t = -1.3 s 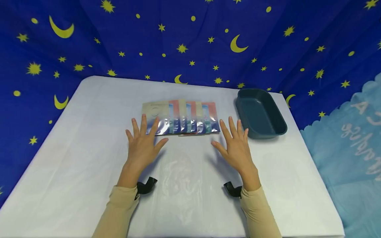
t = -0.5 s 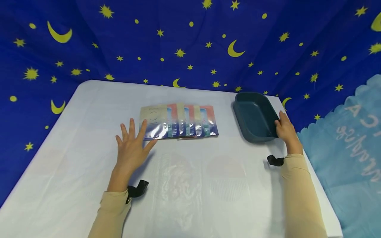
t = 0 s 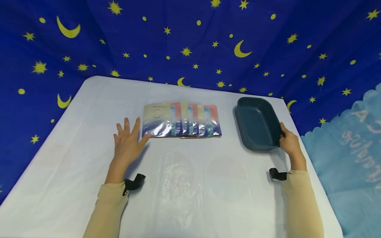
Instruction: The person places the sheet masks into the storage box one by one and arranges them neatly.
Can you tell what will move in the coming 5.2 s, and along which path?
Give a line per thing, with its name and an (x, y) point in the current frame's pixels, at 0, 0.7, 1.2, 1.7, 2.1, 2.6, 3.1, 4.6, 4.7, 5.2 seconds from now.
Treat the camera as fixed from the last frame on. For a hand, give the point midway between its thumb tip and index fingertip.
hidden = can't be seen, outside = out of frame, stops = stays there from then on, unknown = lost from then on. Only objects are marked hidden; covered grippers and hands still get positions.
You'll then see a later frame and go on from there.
dark teal plastic storage box: (258, 124) (252, 148) stops
cream and blue sheet mask packet: (157, 120) (157, 120) (158, 120) (156, 117) (207, 110) (251, 142) (248, 152) stops
left hand: (142, 126) (148, 122) (150, 125) (141, 119) (193, 112) (242, 142) (240, 137) (153, 126) (152, 126) (145, 125)
right hand: (282, 128) (276, 158) stops

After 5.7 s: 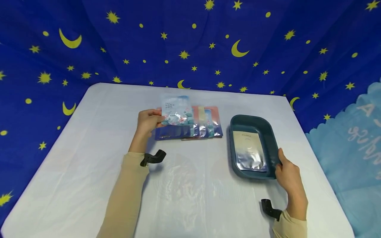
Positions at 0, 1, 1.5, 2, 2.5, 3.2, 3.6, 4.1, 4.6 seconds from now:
light blue floral sheet mask packet: (177, 110) (252, 148) (249, 151) (249, 151) (249, 151) (249, 151) (249, 151) (249, 151) hidden
pink and blue sheet mask packet: (168, 130) (168, 130) (168, 130) (168, 130) (164, 124) (184, 111) (236, 126) (252, 147) (253, 152)
left hand: (163, 116) (242, 151) (196, 114) (166, 123) (158, 128) (172, 112) (221, 124) (245, 142) (219, 122)

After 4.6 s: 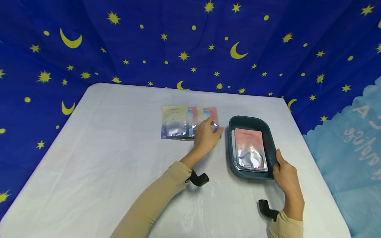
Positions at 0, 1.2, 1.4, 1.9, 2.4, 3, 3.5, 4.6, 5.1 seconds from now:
cream and blue sheet mask packet: (175, 122) (175, 122) (175, 122) (171, 122) (174, 121) (238, 121) (252, 147) (253, 151) (253, 151)
light blue floral sheet mask packet: (190, 123) (190, 123) (190, 123) (190, 123) (190, 123) (190, 123) (190, 123) (190, 123) (180, 124)
left hand: (218, 122) (158, 129) (159, 129) (161, 130) (162, 125) (221, 130) (245, 151) (172, 131) (170, 129)

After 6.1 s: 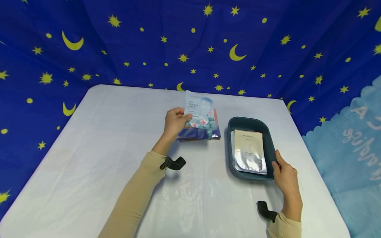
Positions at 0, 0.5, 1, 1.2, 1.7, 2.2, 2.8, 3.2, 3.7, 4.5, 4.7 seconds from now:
light blue floral sheet mask packet: (199, 110) (241, 132) (251, 152) (249, 159) (249, 159) (249, 159) (249, 159) (249, 159) (249, 159) (249, 159) hidden
pink and blue sheet mask packet: (188, 132) (188, 132) (188, 132) (188, 132) (188, 132) (178, 125) (176, 124) (173, 124) (191, 111) (248, 152) (245, 157)
left hand: (189, 115) (230, 135) (245, 153) (236, 146) (180, 126) (172, 130) (172, 131) (166, 132) (183, 121) (240, 153) (226, 141)

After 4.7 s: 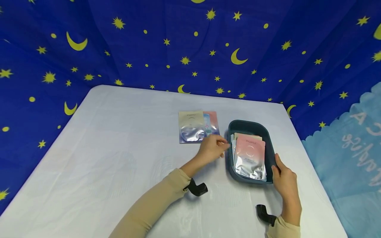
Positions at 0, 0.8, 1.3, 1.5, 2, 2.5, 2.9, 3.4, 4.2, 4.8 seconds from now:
cream and blue sheet mask packet: (192, 127) (192, 127) (185, 126) (185, 126) (210, 113) (244, 143) (248, 153) stops
light blue floral sheet mask packet: (208, 124) (208, 124) (208, 124) (208, 124) (208, 124) (208, 124) (208, 124) (208, 124) (195, 124) (245, 135)
left hand: (226, 143) (181, 132) (178, 134) (178, 133) (198, 123) (234, 148) (221, 137) (191, 131) (186, 126) (234, 140)

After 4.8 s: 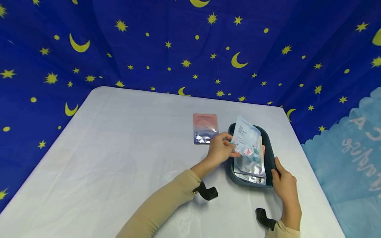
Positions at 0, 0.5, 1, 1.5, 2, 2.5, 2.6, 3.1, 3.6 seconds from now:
light blue floral sheet mask packet: (246, 138) (248, 160) (250, 164) (250, 164) (250, 164) (250, 164) (250, 164) (250, 164) hidden
pink and blue sheet mask packet: (206, 128) (206, 128) (206, 128) (202, 129) (204, 122) (240, 129) (244, 136) (250, 153) (253, 158)
left hand: (234, 143) (238, 151) (202, 132) (191, 135) (194, 128) (225, 137) (230, 143) (241, 159) (239, 159)

